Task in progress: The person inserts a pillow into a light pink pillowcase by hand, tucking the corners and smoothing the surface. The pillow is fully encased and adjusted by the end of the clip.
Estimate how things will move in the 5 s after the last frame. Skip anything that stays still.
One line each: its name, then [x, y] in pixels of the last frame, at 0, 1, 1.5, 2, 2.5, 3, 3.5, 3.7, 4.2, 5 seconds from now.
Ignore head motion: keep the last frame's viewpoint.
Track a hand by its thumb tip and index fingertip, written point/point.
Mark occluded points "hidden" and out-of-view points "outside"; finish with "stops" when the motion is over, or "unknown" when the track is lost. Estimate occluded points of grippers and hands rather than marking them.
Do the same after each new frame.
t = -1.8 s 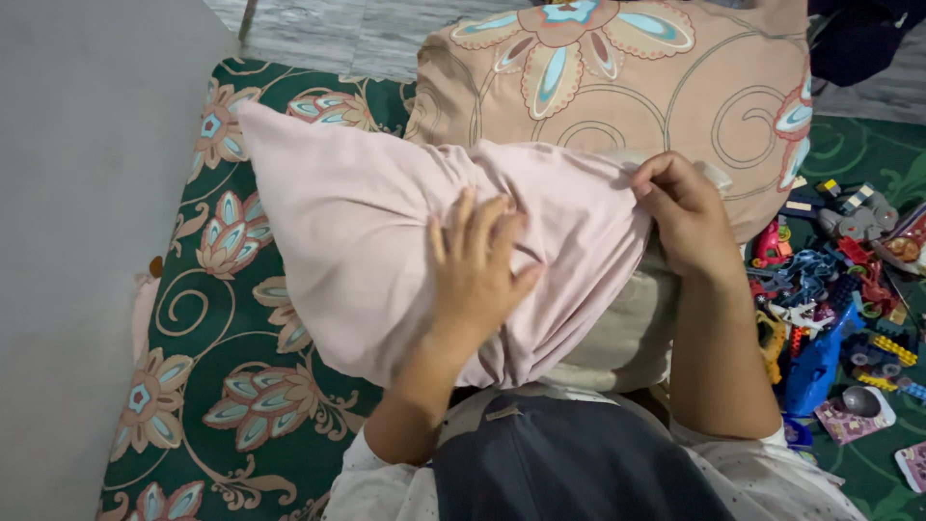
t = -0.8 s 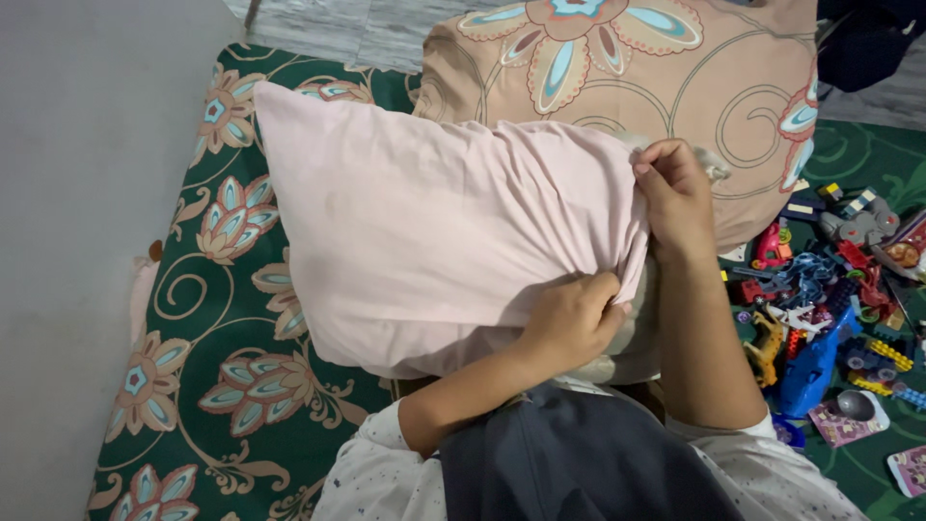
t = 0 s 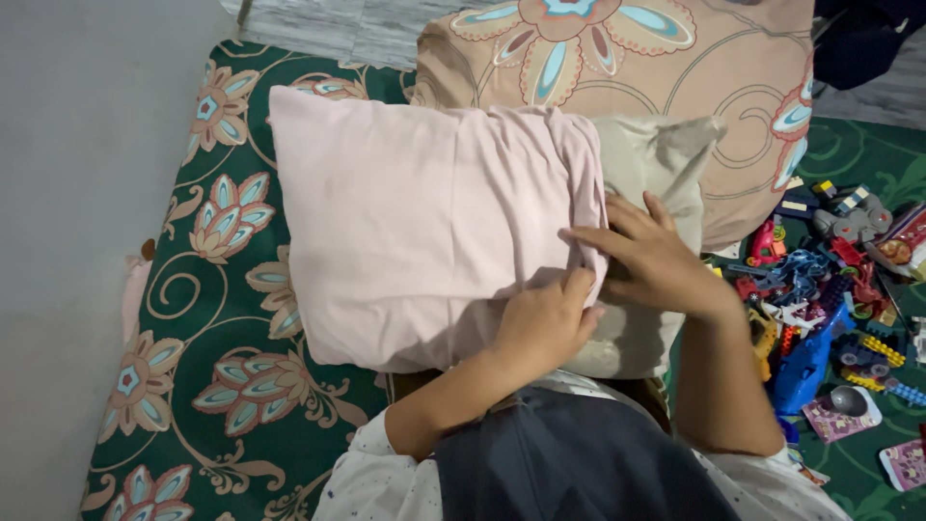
light pink pillowcase: [437, 234] [434, 233] [436, 231] [414, 220] [426, 225] [426, 223] [427, 225] [426, 210] [398, 205] [386, 194]
beige pillow insert: [648, 224] [640, 223] [644, 225] [611, 222] [631, 221] [624, 217] [626, 213] [623, 191] [582, 179] [559, 170]
left hand: [601, 314]/[586, 288] [569, 309]/[554, 311] [560, 312]/[558, 317] [519, 274]/[518, 261] [560, 314]/[554, 297] [534, 331]/[527, 307] [537, 312]/[535, 308] [526, 299]/[517, 289] [468, 263]/[454, 265] [418, 290]/[409, 279]
right hand: [604, 289]/[566, 232] [594, 247]/[574, 238] [591, 246]/[580, 235] [561, 300]/[546, 229] [553, 254]/[550, 225] [562, 229]/[556, 219] [562, 236]/[557, 221] [575, 278]/[561, 238] [594, 312]/[567, 254] [564, 248]/[557, 216]

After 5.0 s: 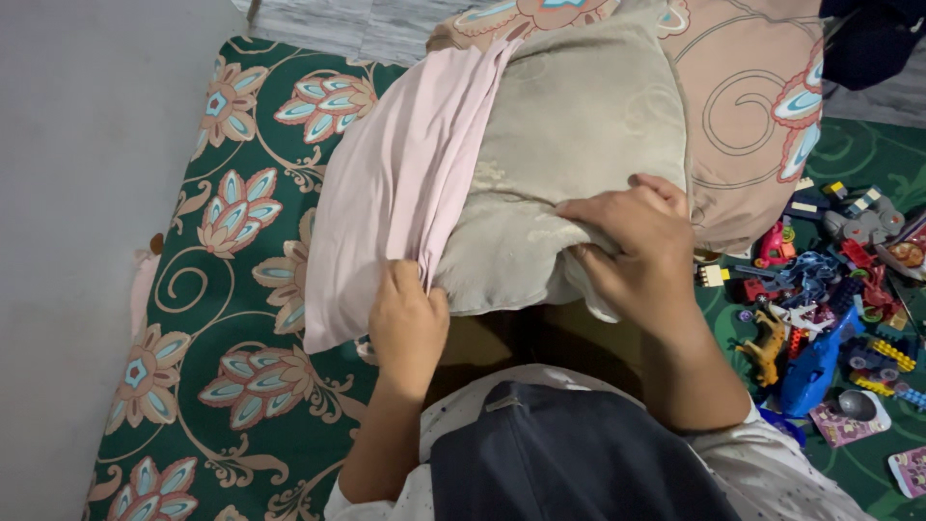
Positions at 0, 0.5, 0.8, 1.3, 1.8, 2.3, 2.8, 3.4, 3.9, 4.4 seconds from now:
light pink pillowcase: [396, 188] [392, 187] [392, 185] [393, 190] [399, 196] [418, 198] [437, 220] [449, 223] [456, 221] [450, 225]
beige pillow insert: [572, 166] [569, 162] [567, 159] [567, 159] [571, 150] [592, 140] [621, 182] [640, 179] [654, 169] [659, 174]
left hand: [426, 285]/[417, 273] [445, 285]/[435, 281] [418, 289]/[412, 275] [451, 307]/[442, 300] [500, 302]/[496, 294] [539, 307]/[537, 307] [571, 377]/[570, 369] [592, 360]/[585, 348] [579, 307]/[570, 248] [597, 350]/[597, 310]
right hand: [574, 245]/[568, 212] [571, 225]/[569, 195] [574, 231]/[569, 200] [565, 227]/[565, 200] [565, 223]/[557, 191] [539, 248]/[529, 197] [596, 338]/[538, 287] [583, 260]/[565, 225] [623, 226]/[602, 193] [570, 198]/[574, 155]

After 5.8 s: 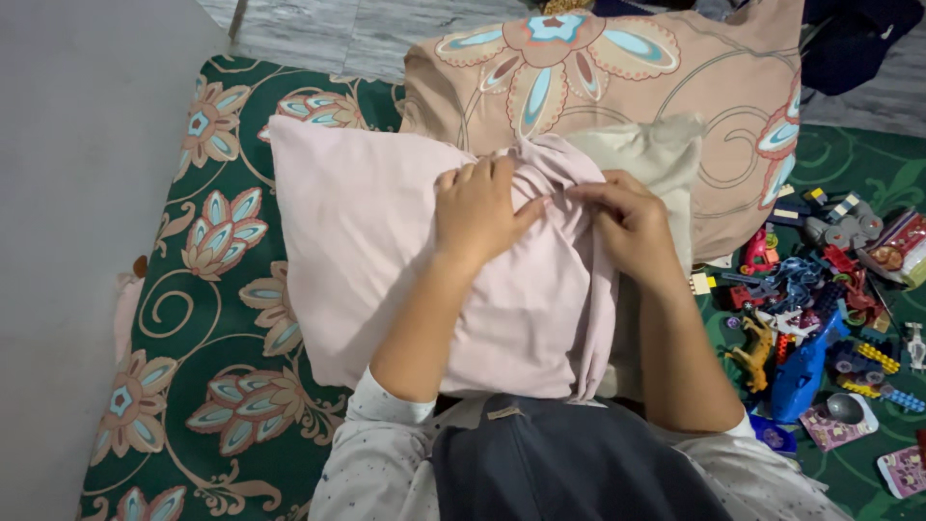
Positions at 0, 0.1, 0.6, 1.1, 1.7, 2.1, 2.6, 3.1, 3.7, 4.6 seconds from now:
light pink pillowcase: [441, 263] [439, 262] [429, 273] [432, 273] [447, 280] [447, 279] [439, 279] [442, 274] [451, 274] [453, 280]
beige pillow insert: [651, 181] [655, 182] [693, 221] [653, 310] [661, 334] [661, 337] [653, 351] [638, 354] [640, 367] [660, 340]
left hand: [545, 204]/[511, 165] [548, 213]/[514, 171] [562, 264]/[529, 226] [562, 267]/[532, 227] [553, 249]/[522, 205] [553, 211]/[547, 203] [574, 221]/[577, 214] [582, 229]/[588, 217] [557, 222]/[516, 168] [538, 239]/[495, 174]
right hand: [597, 207]/[574, 189] [592, 212]/[569, 187] [582, 193]/[564, 175] [618, 192]/[599, 175] [640, 206]/[630, 208] [658, 245]/[617, 199] [605, 241]/[599, 206] [590, 234]/[591, 204] [611, 221]/[608, 199] [634, 212]/[627, 196]

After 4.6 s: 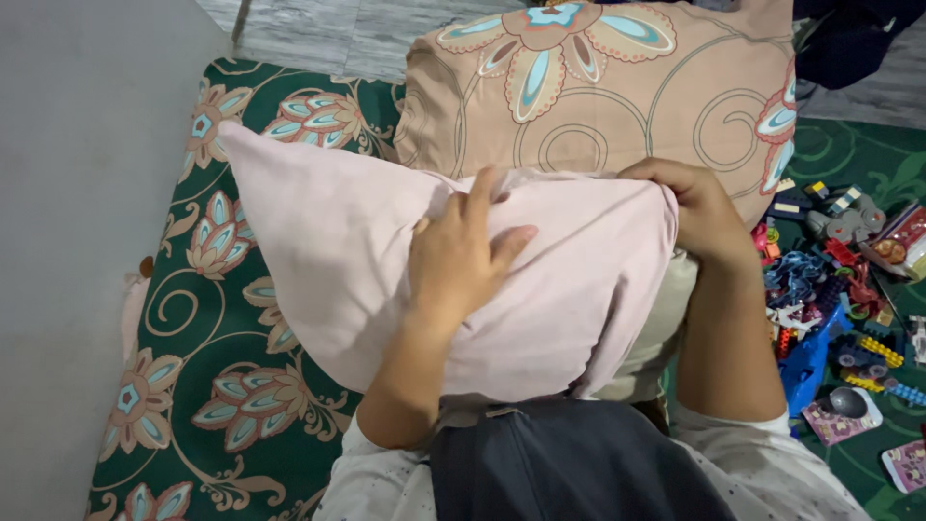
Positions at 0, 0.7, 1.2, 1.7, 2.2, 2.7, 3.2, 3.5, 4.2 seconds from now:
light pink pillowcase: [449, 275] [460, 267] [452, 254] [455, 254] [454, 249] [451, 245] [410, 240] [390, 237] [398, 228]
beige pillow insert: [654, 333] [653, 327] [631, 328] [633, 317] [636, 322] [631, 311] [576, 293] [543, 300] [533, 301]
left hand: [533, 232]/[489, 169] [512, 212]/[482, 163] [609, 270]/[608, 228] [597, 260]/[600, 240] [620, 251]/[625, 242] [590, 255]/[594, 226] [506, 192]/[495, 174] [480, 199]/[475, 168] [486, 316]/[486, 303]
right hand: [628, 206]/[621, 191] [692, 192]/[669, 165] [673, 178]/[678, 160] [667, 201]/[663, 189] [673, 197]/[681, 190] [643, 218]/[658, 164] [607, 275]/[589, 177] [516, 223]/[565, 110] [511, 179]/[513, 141]

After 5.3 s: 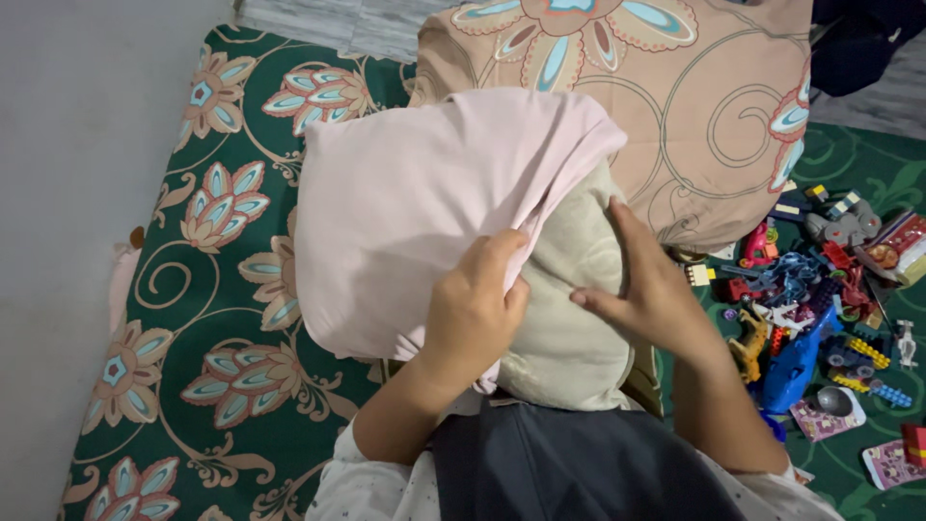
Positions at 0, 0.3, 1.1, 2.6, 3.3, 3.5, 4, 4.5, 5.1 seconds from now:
light pink pillowcase: [431, 217] [432, 202] [372, 182] [377, 179] [393, 185] [393, 185] [384, 188] [391, 199] [405, 199]
beige pillow insert: [567, 289] [577, 291] [501, 231] [505, 193] [524, 183] [526, 182] [514, 168] [517, 147] [527, 147]
left hand: [516, 273]/[519, 234] [541, 289]/[555, 255] [461, 271]/[458, 251] [423, 356]/[417, 355] [515, 372]/[467, 367] [482, 365]/[468, 358] [489, 378]/[482, 368] [548, 376]/[530, 373] [568, 373]/[553, 355]
right hand: [576, 297]/[616, 202] [560, 252]/[592, 164] [553, 373]/[510, 264] [534, 272]/[546, 182] [514, 275]/[536, 173] [517, 263]/[542, 178] [491, 288]/[507, 221] [509, 271]/[505, 261] [501, 266]/[499, 267]

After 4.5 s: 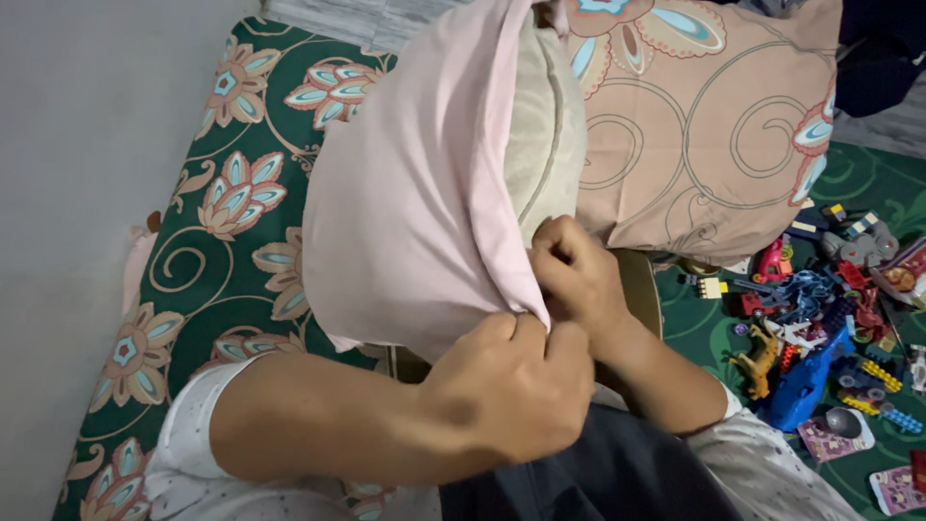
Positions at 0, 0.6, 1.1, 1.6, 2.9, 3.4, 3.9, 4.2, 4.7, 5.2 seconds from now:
light pink pillowcase: [417, 188] [429, 189] [439, 195] [457, 195] [470, 214] [477, 257] [474, 263] [480, 262] stops
beige pillow insert: [544, 145] [553, 146] [566, 145] [590, 139] hidden hidden hidden hidden hidden hidden
left hand: [562, 376]/[544, 372] [580, 375]/[566, 356] [599, 399]/[585, 380] [592, 373]/[585, 358] [579, 444]/[586, 427] [543, 150]/[525, 82] [522, 95]/[496, 88] [501, 76]/[500, 65] [541, 117]/[537, 71] [594, 256]/[579, 219]
right hand: [526, 269]/[524, 259] [518, 264]/[516, 265] [606, 298]/[531, 234] [661, 246]/[601, 212] [584, 144]/[595, 120] [582, 196]/[565, 137] [593, 161]/[578, 100] [600, 164]/[590, 109] [603, 177]/[565, 169] [604, 195]/[595, 132]

